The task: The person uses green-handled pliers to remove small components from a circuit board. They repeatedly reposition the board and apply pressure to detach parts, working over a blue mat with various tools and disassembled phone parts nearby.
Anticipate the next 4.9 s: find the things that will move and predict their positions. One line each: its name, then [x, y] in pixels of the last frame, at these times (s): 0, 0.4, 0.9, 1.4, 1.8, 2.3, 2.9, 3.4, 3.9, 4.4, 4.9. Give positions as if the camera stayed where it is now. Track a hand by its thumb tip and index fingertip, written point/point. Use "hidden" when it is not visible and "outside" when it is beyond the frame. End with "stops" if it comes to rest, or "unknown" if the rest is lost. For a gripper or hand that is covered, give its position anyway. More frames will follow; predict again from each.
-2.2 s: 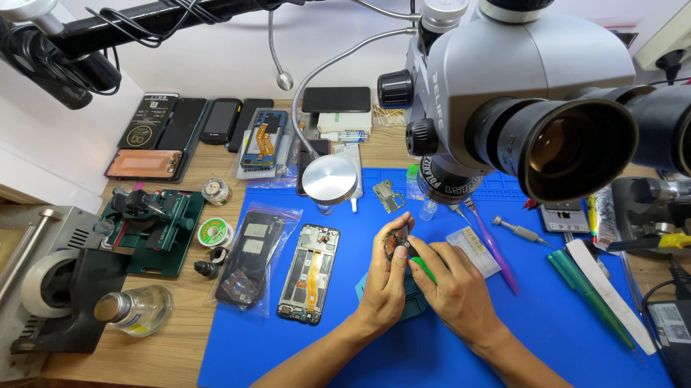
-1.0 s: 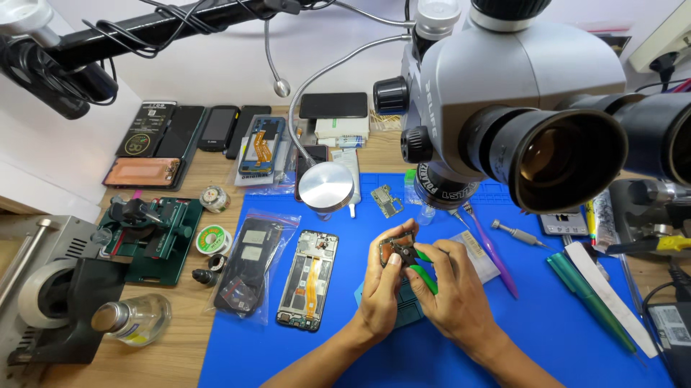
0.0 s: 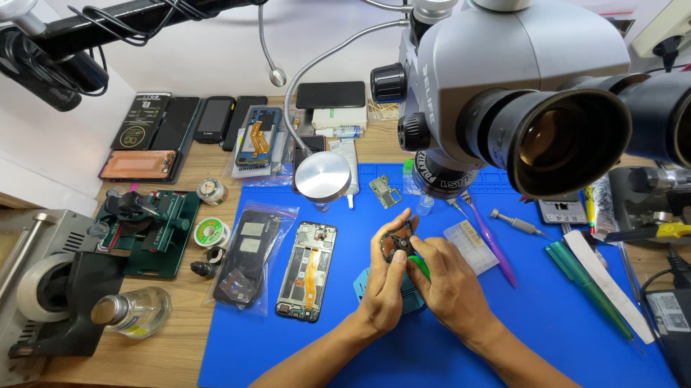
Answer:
small phone circuit board with copper shield: [396, 244] [395, 243] [401, 242] [395, 240] [394, 237] [401, 243] [411, 237] stops
green-handled pliers: [418, 262] [417, 259] [426, 255] [425, 255] [428, 252] [426, 256] [437, 251] [438, 252] stops
left hand: [400, 253]/[402, 221] [395, 251]/[404, 223] [401, 248]/[414, 223] [397, 247]/[402, 215] [396, 240]/[399, 224] [399, 247]/[407, 225] [416, 252]/[413, 218] [406, 253]/[412, 221] [415, 254]/[411, 221] [414, 254]/[414, 220] [417, 257]/[416, 225]
right hand: [408, 264]/[414, 240] [411, 264]/[413, 241] [420, 264]/[417, 241] [414, 260]/[422, 236] [415, 258]/[426, 233] [413, 259]/[423, 234] [424, 258]/[433, 233] [425, 257]/[423, 239] [427, 255]/[430, 234] stops

